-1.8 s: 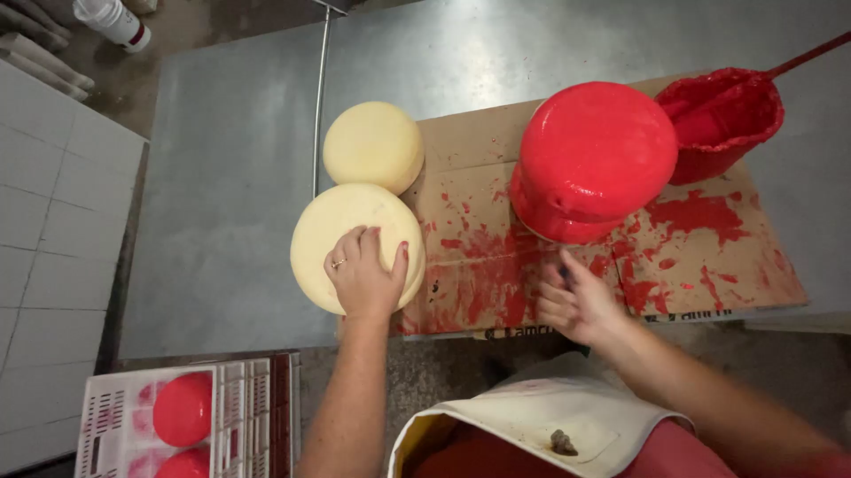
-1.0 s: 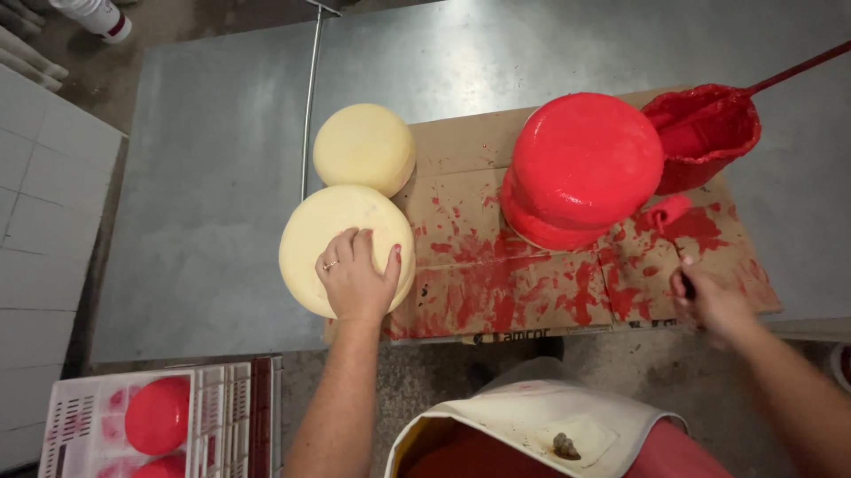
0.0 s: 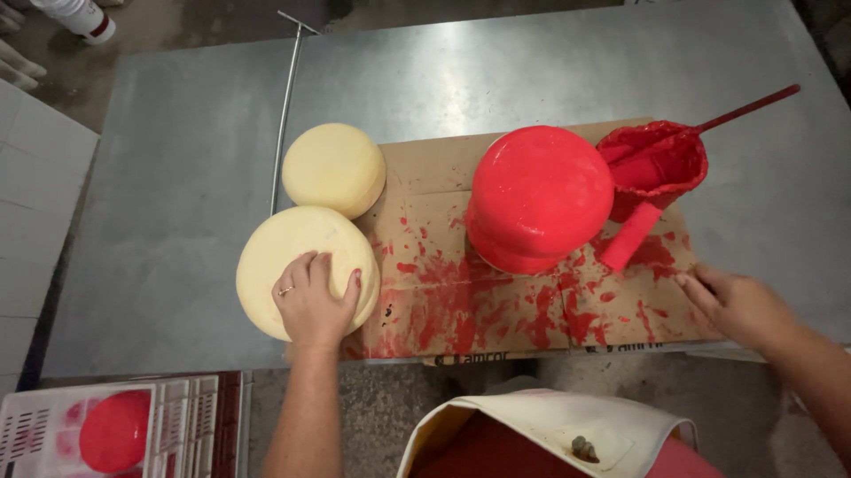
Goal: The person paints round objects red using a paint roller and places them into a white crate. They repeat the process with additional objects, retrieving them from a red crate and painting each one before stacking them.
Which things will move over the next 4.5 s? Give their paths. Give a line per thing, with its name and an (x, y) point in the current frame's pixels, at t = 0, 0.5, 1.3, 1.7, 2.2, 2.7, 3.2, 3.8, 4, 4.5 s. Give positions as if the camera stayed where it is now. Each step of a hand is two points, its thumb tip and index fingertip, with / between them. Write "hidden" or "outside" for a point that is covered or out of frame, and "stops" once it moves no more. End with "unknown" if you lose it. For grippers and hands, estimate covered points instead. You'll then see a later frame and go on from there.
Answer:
small red paint roller: (630, 244) (488, 188) (628, 187) (532, 150) (623, 171) (590, 258) (485, 254) (683, 181) (652, 182) (641, 193)
left hand: (353, 273)/(327, 257) (354, 273)/(326, 258) (351, 271)/(328, 256) (349, 273)/(326, 257) (350, 275)/(325, 259) (355, 274)/(329, 259) (355, 278)/(327, 261) (348, 272)/(327, 257) (347, 270)/(325, 257) (445, 231)/(458, 231)
right hand: (682, 287)/(693, 294) (542, 206)/(529, 198) (702, 209)/(686, 205) (581, 164)/(594, 175) (651, 211)/(641, 215) (611, 302)/(603, 313) (520, 287)/(517, 286) (674, 229)/(661, 252) (653, 228)/(644, 249) (670, 232)/(673, 234)

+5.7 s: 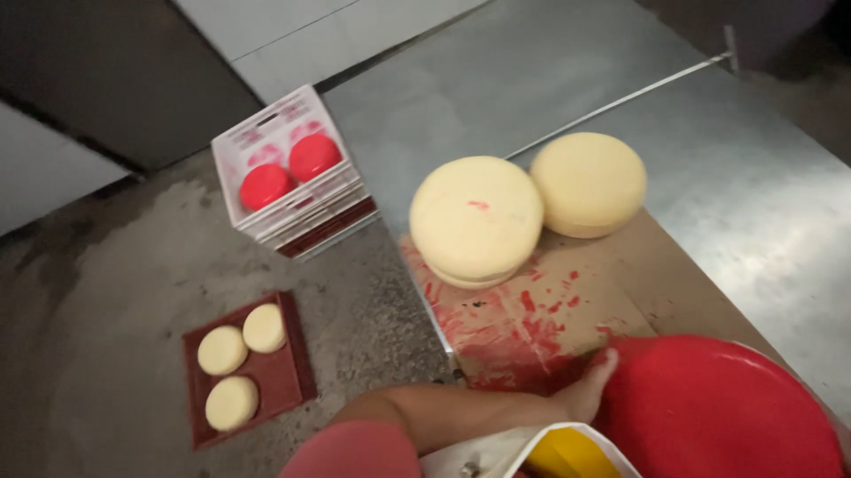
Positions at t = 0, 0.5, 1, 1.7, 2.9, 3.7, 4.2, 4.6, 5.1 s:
red-coated cheese wheel: (711, 414) (641, 400) (425, 371) (292, 222) (266, 160) (265, 158) (277, 160) stops
left hand: (612, 347)/(614, 362) (549, 351)/(574, 358) (332, 317)/(368, 338) (187, 213)/(209, 217) (191, 127)/(213, 142) (208, 143)/(224, 156) (224, 182)/(222, 183) (222, 196)/(216, 199) (238, 201)/(231, 210)

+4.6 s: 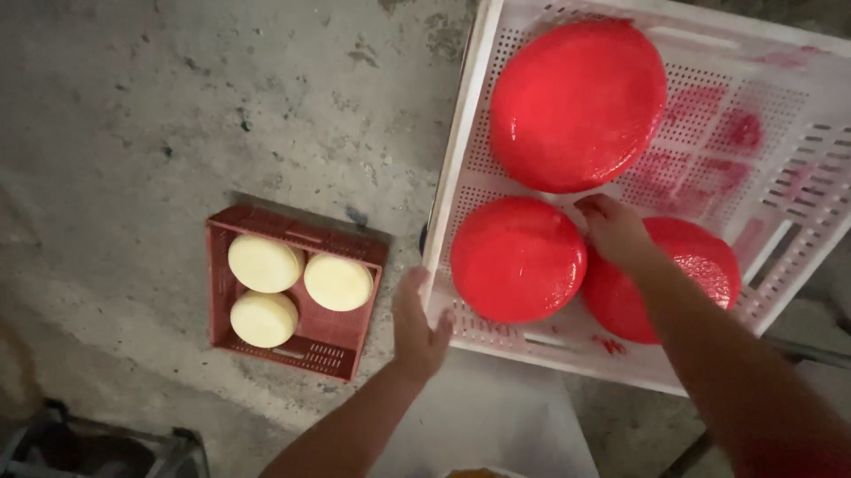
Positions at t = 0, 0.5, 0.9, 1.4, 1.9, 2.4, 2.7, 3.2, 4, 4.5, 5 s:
pale yellow cheese wheel: (338, 281) (338, 281) (338, 281) (338, 281) (338, 281) (338, 281) (338, 281) (336, 282) (327, 304) (391, 433) outside
left hand: (451, 309)/(425, 271) (456, 253)/(422, 231) (458, 254)/(421, 233) (461, 252)/(418, 230) (393, 308)/(380, 298) (359, 414)/(351, 404) (322, 400)/(321, 389) (310, 324)/(305, 315) (293, 319)/(285, 316) (291, 473)/(332, 463) outside
right hand: (587, 217)/(577, 207) (590, 244)/(571, 221) (586, 244)/(566, 217) (615, 254)/(606, 242) (530, 414)/(530, 402) (443, 418)/(453, 399) (356, 371)/(377, 352) (318, 281)/(349, 275) (302, 297)/(306, 299) (361, 446)/(360, 445) unknown

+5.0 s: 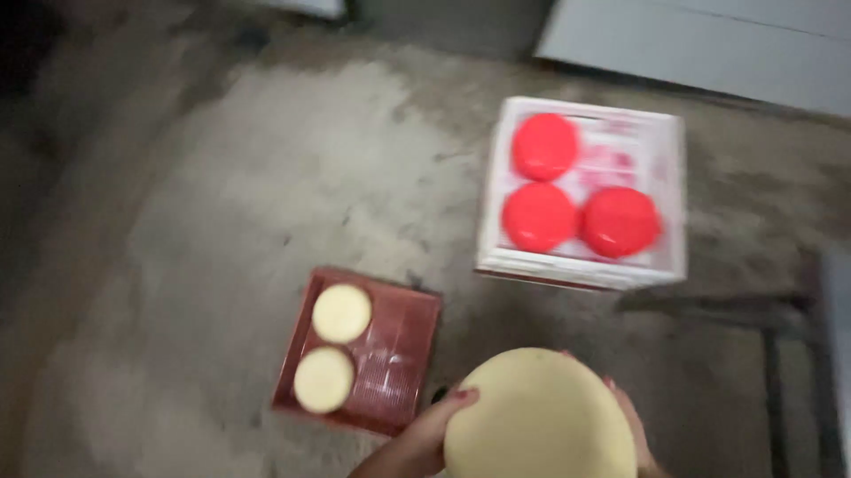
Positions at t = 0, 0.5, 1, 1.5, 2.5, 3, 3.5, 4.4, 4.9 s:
pale yellow cheese wheel: (539, 422) outside outside outside outside stops
left hand: (475, 395)/(496, 388) outside outside outside outside outside outside outside outside

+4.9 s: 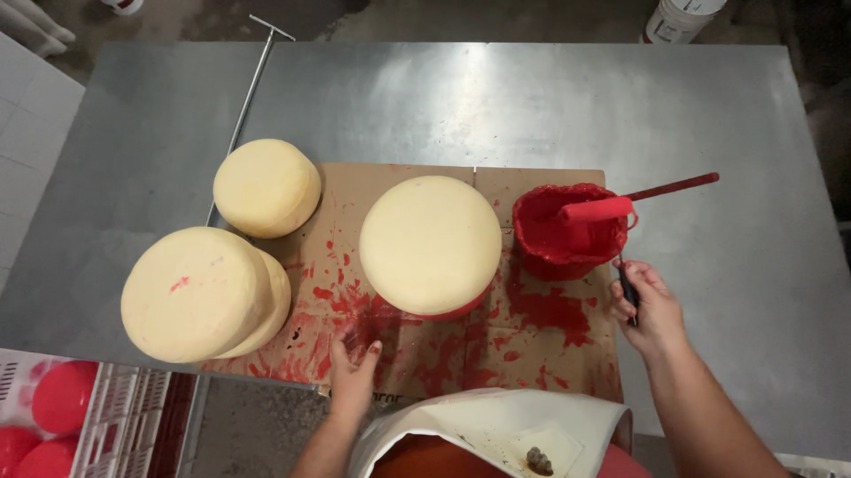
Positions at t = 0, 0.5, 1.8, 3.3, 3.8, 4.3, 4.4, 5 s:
small red paint roller: (606, 212) (589, 217) (513, 246) (484, 208) (456, 180) (498, 232) (487, 212) (496, 237)
left hand: (375, 345)/(353, 326) (377, 344)/(356, 325) (390, 228)/(368, 206) (382, 208)/(378, 205) (378, 207)/(374, 202) stops
right hand: (628, 265)/(621, 267) (614, 274)/(600, 271) (551, 296)/(547, 287) (520, 264)/(519, 260) (501, 226)/(500, 222) (527, 285)/(523, 282) (517, 261)/(512, 258) (522, 292)/(520, 292)

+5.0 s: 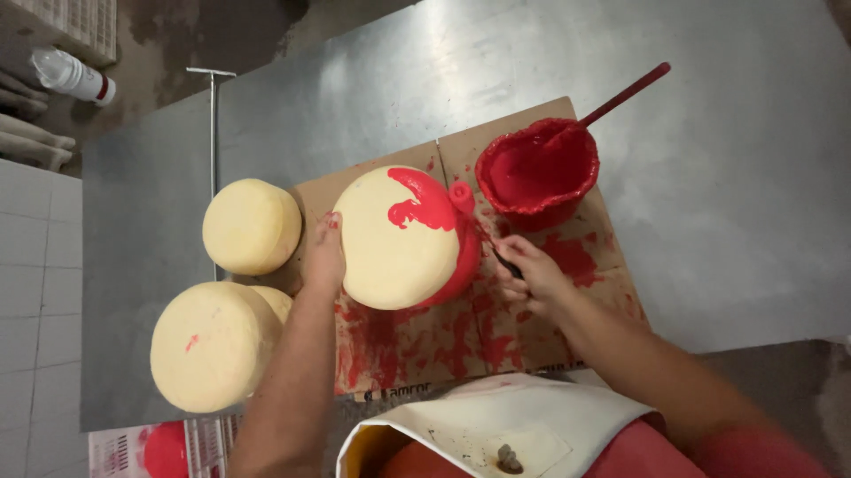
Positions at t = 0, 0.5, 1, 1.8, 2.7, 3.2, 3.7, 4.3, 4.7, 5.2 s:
small red paint roller: (464, 203) (464, 209) (449, 211) (368, 158) (459, 197) (462, 197) (450, 194) (462, 201) (441, 195) (413, 221)
left hand: (335, 213)/(334, 212) (338, 242)/(333, 242) (332, 249)/(330, 247) (332, 249)/(328, 245) (335, 248)/(331, 244) (331, 231)/(338, 239) (337, 226)/(342, 231) (342, 238)/(346, 250) (344, 252)/(347, 265) (344, 254)/(347, 263)
right hand: (502, 250)/(501, 251) (502, 250)/(501, 250) (495, 246)/(499, 239) (421, 179)/(412, 169) (497, 241)/(499, 242) (497, 250)/(493, 249) (487, 242)/(484, 242) (503, 252)/(499, 250) (489, 234)/(491, 227) (478, 214)/(469, 214)

